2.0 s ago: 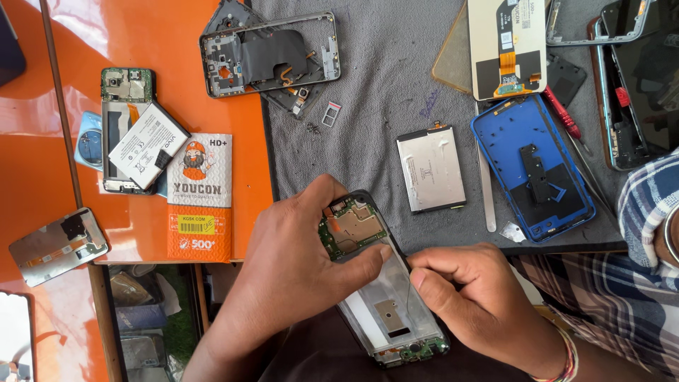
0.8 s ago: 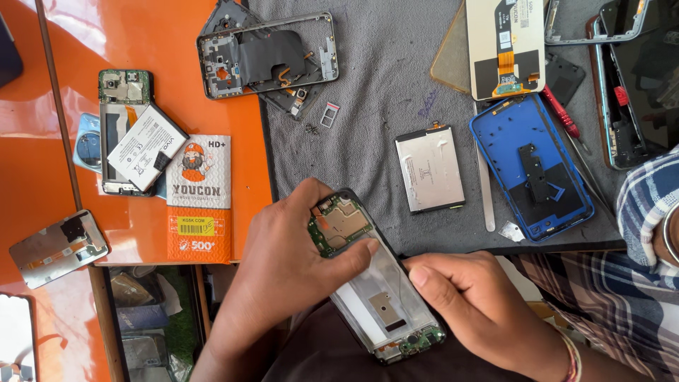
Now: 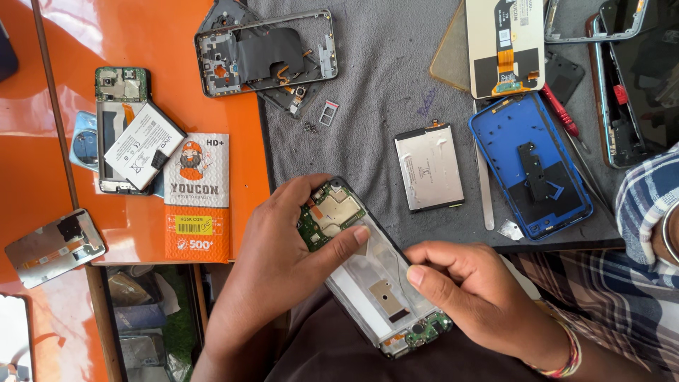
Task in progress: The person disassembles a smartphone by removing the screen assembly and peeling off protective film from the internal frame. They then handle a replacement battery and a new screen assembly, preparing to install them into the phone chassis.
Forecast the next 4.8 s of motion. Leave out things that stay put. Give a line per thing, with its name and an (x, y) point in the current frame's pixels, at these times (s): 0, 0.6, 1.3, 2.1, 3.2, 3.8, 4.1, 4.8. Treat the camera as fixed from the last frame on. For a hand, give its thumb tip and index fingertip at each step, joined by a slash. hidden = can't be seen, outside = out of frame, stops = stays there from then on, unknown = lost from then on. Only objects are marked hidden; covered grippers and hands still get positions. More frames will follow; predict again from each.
opened phone chassis with green circuit board: (371, 267) (337, 254) (314, 253) (314, 251) (316, 254) (317, 254) (317, 255) (317, 266)
left hand: (362, 231)/(331, 184) (205, 225)/(326, 166) (194, 294)/(306, 204) (208, 320)/(299, 214) (208, 316)/(305, 219) (203, 308)/(304, 218) (203, 307)/(307, 221) (208, 339)/(304, 231)
right hand: (414, 276)/(398, 284) (402, 259)/(383, 269) (384, 256)/(392, 247) (381, 241)/(394, 251) (379, 248)/(393, 242) (381, 246)/(393, 242) (382, 248)/(391, 243) (380, 256)/(391, 239)

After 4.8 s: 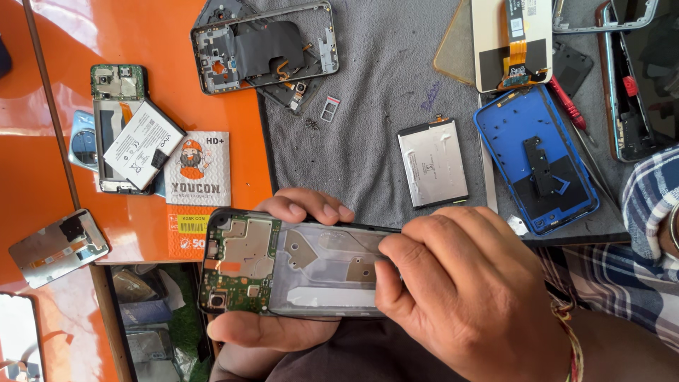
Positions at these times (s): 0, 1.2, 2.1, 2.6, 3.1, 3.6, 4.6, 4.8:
opened phone chassis with green circuit board: (316, 267) (316, 267) (302, 267) (305, 265) (314, 277) (314, 286) (317, 286) (327, 259)
left hand: (205, 343)/(303, 229) (208, 335)/(306, 232) (181, 323)/(284, 220) (162, 280)/(292, 208) (171, 280)/(320, 240) (183, 297)/(340, 241) (192, 302)/(340, 211) (254, 270)/(309, 202)
right hand: (381, 257)/(393, 241) (377, 250)/(385, 254) (377, 273)/(377, 260) (394, 255)/(384, 235) (381, 265)/(386, 284) (370, 271)/(397, 270) (364, 267)/(408, 281) (368, 257)/(409, 267)

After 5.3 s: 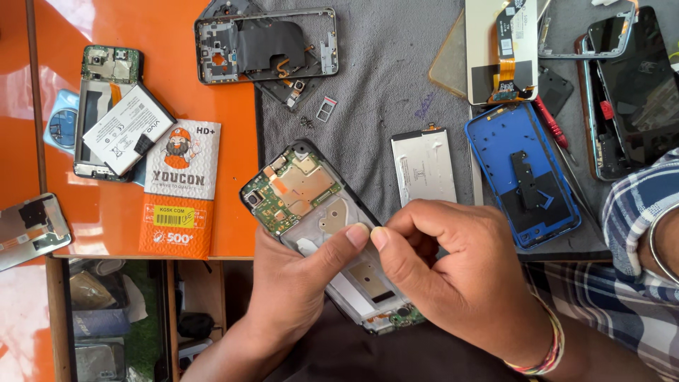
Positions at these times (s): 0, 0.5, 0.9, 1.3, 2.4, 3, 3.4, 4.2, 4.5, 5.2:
opened phone chassis with green circuit board: (333, 237) (335, 238) (341, 248) (336, 252) (326, 262) (338, 270) (342, 277) (344, 284) (343, 287) (344, 298)
left hand: (358, 233)/(343, 217) (363, 233)/(352, 221) (368, 243)/(358, 232) (359, 246)/(347, 235) (353, 260)/(343, 247) (371, 274)/(360, 252) (376, 287)/(362, 256) (390, 288)/(377, 254) (391, 287)/(378, 264) (376, 306)/(371, 278)
right hand: (377, 239)/(396, 254) (386, 270)/(401, 261) (388, 281)/(398, 268) (399, 278)/(379, 275) (386, 327)/(366, 269) (399, 301)/(401, 292) (419, 311)/(412, 295) (404, 258)/(413, 244) (396, 258)/(420, 261) (384, 288)/(401, 276)

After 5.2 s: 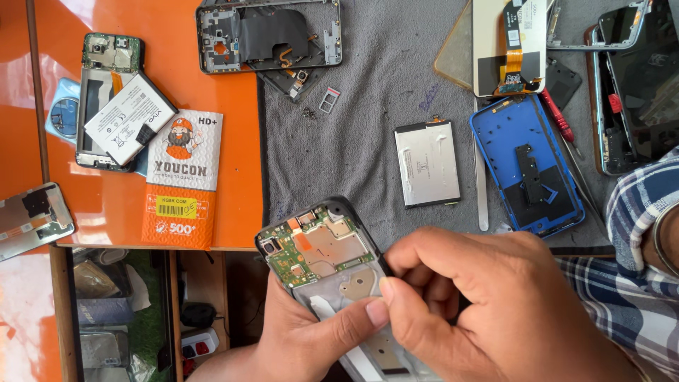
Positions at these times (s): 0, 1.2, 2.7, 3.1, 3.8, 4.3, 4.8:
opened phone chassis with green circuit board: (345, 300) (342, 301) (371, 239) (353, 209) (344, 213) (340, 220) (317, 236)
left hand: (377, 308)/(372, 279) (359, 307)/(321, 230) (302, 245)/(349, 218) (307, 235)/(333, 199) (298, 240)/(327, 200) (291, 248)/(318, 201) (212, 218)/(317, 182)
right hand: (386, 291)/(404, 279) (400, 297)/(390, 294) (424, 225)/(398, 215) (395, 257)/(382, 211) (388, 297)/(367, 235) (403, 280)/(365, 265) (384, 264)/(346, 269)

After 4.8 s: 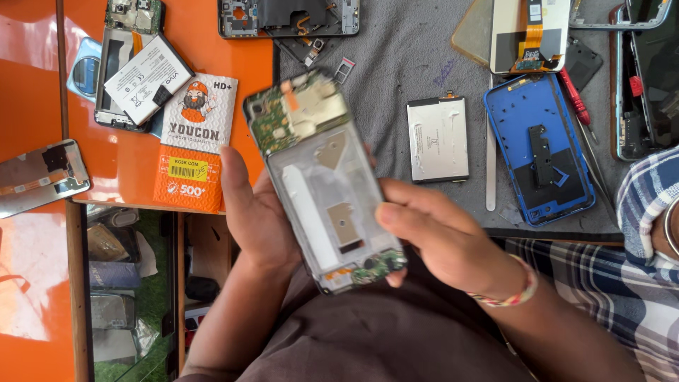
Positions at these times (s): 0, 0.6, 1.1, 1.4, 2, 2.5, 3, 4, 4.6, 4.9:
opened phone chassis with green circuit board: (324, 180) (329, 163) (333, 162) (327, 161) (305, 147) (316, 159) (311, 176) (315, 180) (317, 191) (316, 196)
Infinix phone battery: (438, 139) (439, 136) (488, 124) (485, 141) (453, 134) (440, 145) (442, 142) (449, 136) (365, 203) (367, 205)
left hand: (224, 153)/(328, 130) (256, 112)/(353, 100) (271, 110)/(362, 105) (255, 109)/(351, 97) (215, 103)/(322, 73) (226, 116)/(330, 87) (210, 140)/(315, 105) (205, 148)/(315, 109) (209, 168)/(304, 118) (209, 171)/(312, 126)
right hand: (388, 209)/(351, 216) (412, 162)/(463, 133) (498, 134)/(503, 146) (501, 143)/(479, 110) (426, 156)/(475, 98) (418, 161)/(467, 115) (424, 158)/(461, 116) (442, 169)/(452, 112) (351, 239)/(366, 165) (347, 240)/(351, 174)

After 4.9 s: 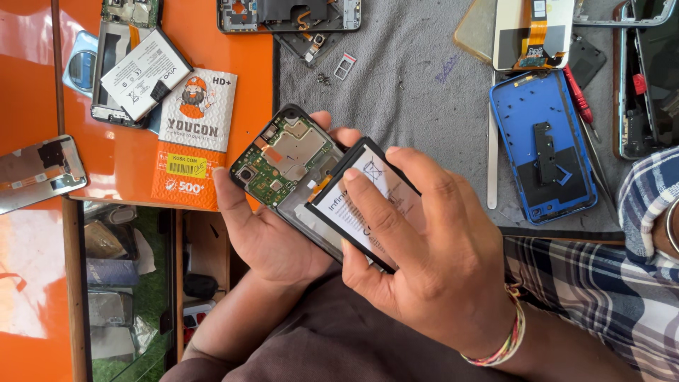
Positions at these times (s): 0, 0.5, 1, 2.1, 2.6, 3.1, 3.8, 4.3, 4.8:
opened phone chassis with green circuit board: (318, 195) (316, 199) (296, 187) (338, 208) (356, 185) (394, 191) (261, 103) (241, 98) (225, 98)
Infinix phone battery: (371, 206) (477, 150) (446, 152) stops
replacement screen with orange flex cable: (533, 25) (533, 25) (533, 25) (507, 22) (496, 32) (477, 49) (504, 86) (434, 115) (470, 139)
left hand: (210, 169)/(315, 124) (209, 155)/(316, 122) (203, 145)/(291, 113) (326, 179)/(344, 158) (353, 141)/(347, 103) (421, 222)/(358, 114) (197, 116)/(276, 6) (202, 132)/outside (188, 138)/outside
right hand: (349, 240)/(354, 173) (449, 172)/(474, 113) (455, 136)/(476, 117) outside/(559, 1) unknown

